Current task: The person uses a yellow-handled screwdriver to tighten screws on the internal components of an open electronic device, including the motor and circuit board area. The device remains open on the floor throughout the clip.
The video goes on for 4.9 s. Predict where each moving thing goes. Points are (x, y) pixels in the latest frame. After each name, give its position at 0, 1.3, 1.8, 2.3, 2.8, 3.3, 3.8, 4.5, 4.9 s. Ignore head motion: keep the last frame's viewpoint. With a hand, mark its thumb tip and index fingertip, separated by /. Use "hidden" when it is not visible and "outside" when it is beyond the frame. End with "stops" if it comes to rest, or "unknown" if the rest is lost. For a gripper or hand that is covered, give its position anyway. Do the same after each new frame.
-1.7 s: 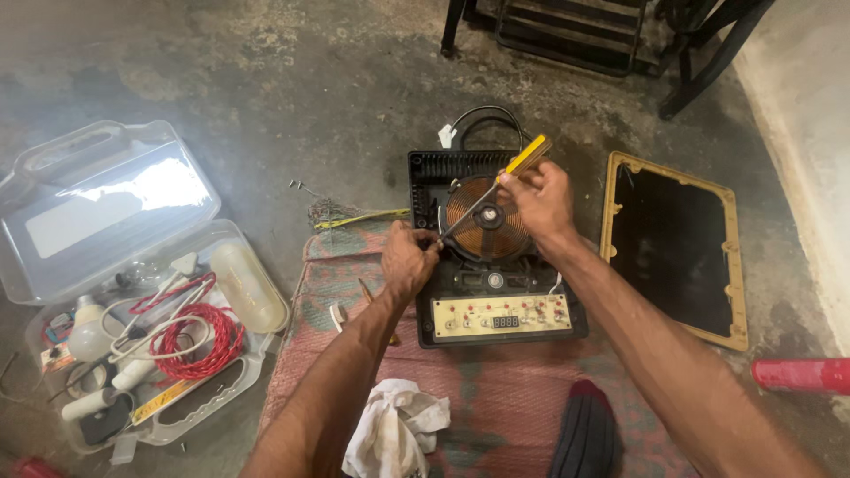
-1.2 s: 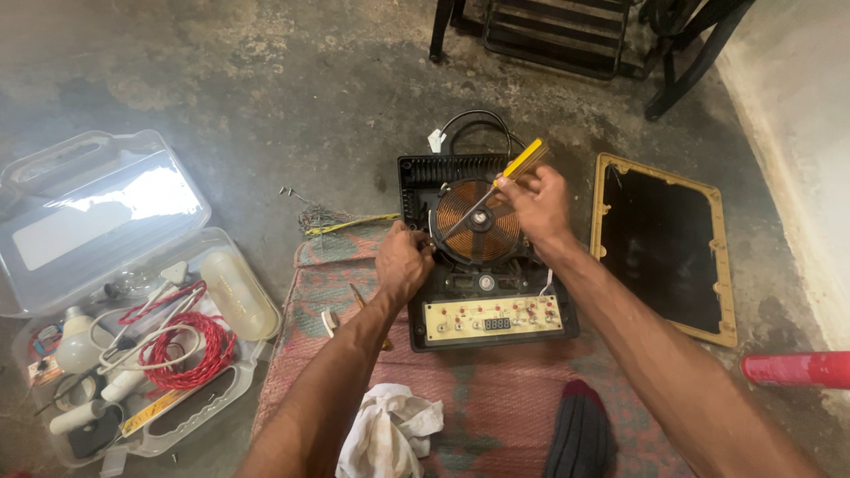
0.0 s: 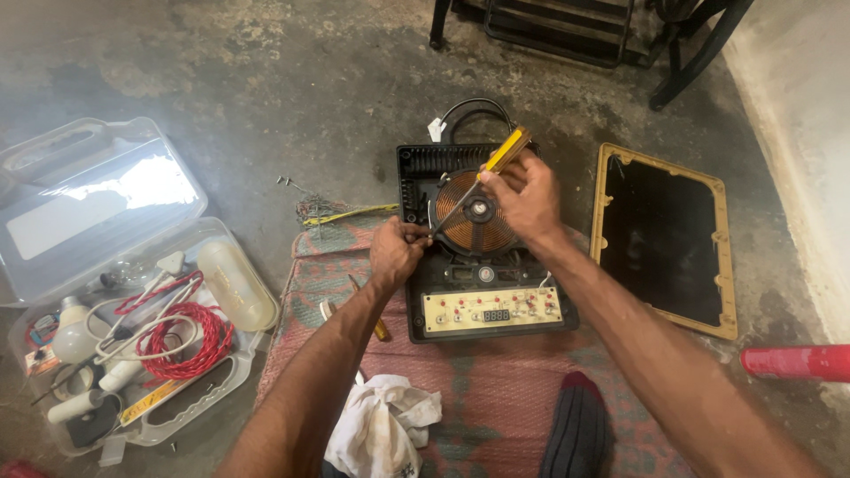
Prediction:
large yellow-handled screwdriver: (483, 175) (479, 181) (471, 182) (464, 184) (464, 185) (462, 185) (459, 184) (467, 184) (468, 168)
left hand: (432, 241)/(423, 236) (432, 239)/(429, 233) (433, 241)/(431, 232) (434, 241)/(433, 236) (437, 241)/(434, 233) (438, 241)/(433, 234) (405, 234)/(413, 216) (463, 191)/(466, 166) (476, 173)/(472, 143)
right hand: (488, 176)/(494, 157) (475, 187)/(484, 167) (468, 186)/(476, 164) (462, 187)/(468, 167) (460, 188)/(467, 166) (459, 187)/(465, 170) (455, 187)/(465, 167) (462, 184)/(472, 159) (465, 176)/(472, 152)

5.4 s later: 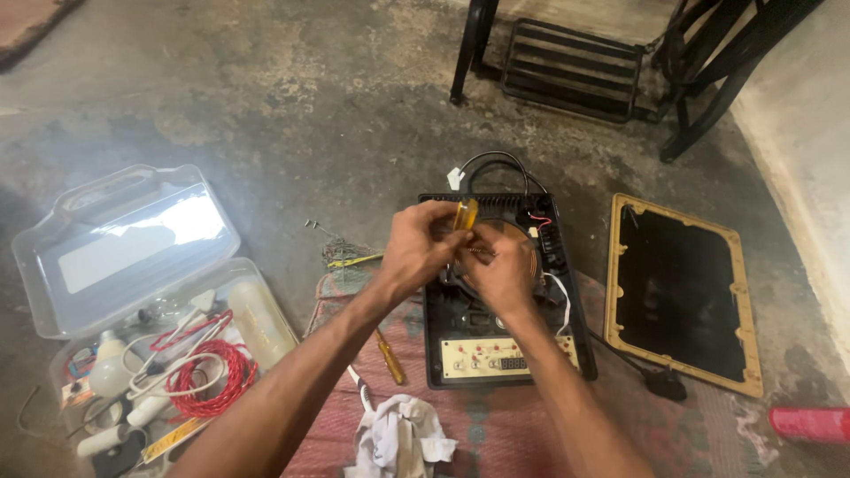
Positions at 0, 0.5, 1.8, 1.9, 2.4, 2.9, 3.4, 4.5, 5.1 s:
left hand: (468, 234)/(463, 209) (468, 227)/(458, 205) (493, 229)/(480, 203) (491, 226)/(480, 207) (483, 227)/(478, 210) (489, 227)/(479, 201) (480, 230)/(481, 207) (474, 231)/(467, 223) (474, 230)/(471, 204)
right hand: (459, 250)/(464, 232) (457, 237)/(461, 228) (466, 258)/(464, 249) (465, 257)/(462, 253) (462, 264)/(459, 255) (463, 260)/(462, 257) (460, 265)/(461, 261) (456, 265)/(455, 257) (456, 262)/(455, 251)

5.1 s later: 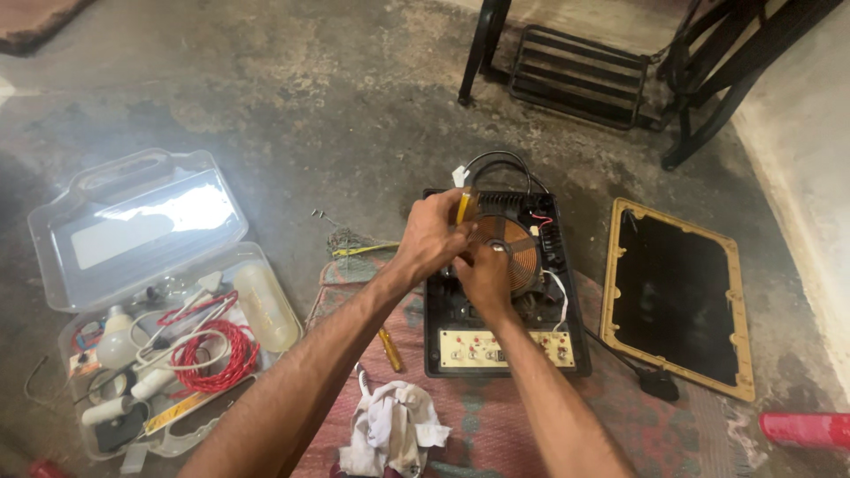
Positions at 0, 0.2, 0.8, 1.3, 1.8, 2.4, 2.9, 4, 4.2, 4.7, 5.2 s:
left hand: (474, 224)/(472, 199) (473, 223)/(468, 208) (465, 223)/(467, 211) (465, 223)/(466, 207) (468, 224)/(467, 211) (467, 227)/(466, 211) (464, 228)/(464, 218) stops

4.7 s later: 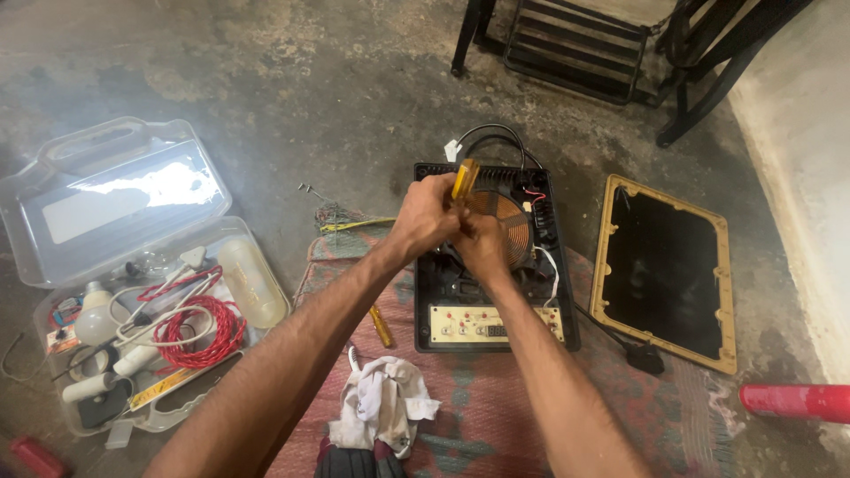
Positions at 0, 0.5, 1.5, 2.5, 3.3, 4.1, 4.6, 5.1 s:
right hand: (446, 225)/(450, 225) (449, 229)/(450, 221) (463, 179)/(465, 154) (462, 185)/(462, 153) (446, 184)/(460, 159) (448, 182)/(454, 151) (444, 183)/(454, 144) (452, 183)/(451, 151)

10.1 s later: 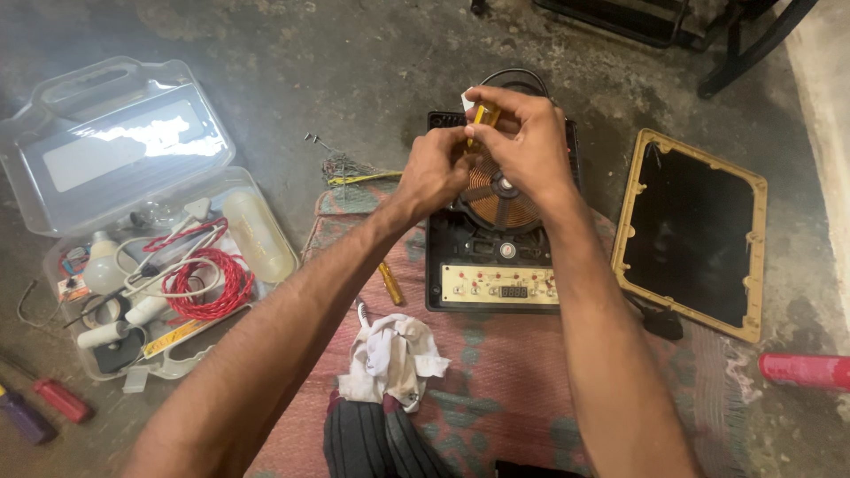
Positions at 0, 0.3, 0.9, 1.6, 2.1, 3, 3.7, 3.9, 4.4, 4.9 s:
right hand: (475, 128)/(470, 95) (467, 124)/(472, 87) (468, 135)/(466, 83) (472, 129)/(466, 91) (465, 125)/(468, 86) (465, 124)/(474, 76) (461, 123)/(467, 85) (465, 121)/(471, 81) (474, 133)/(477, 95) (480, 136)/(481, 99)

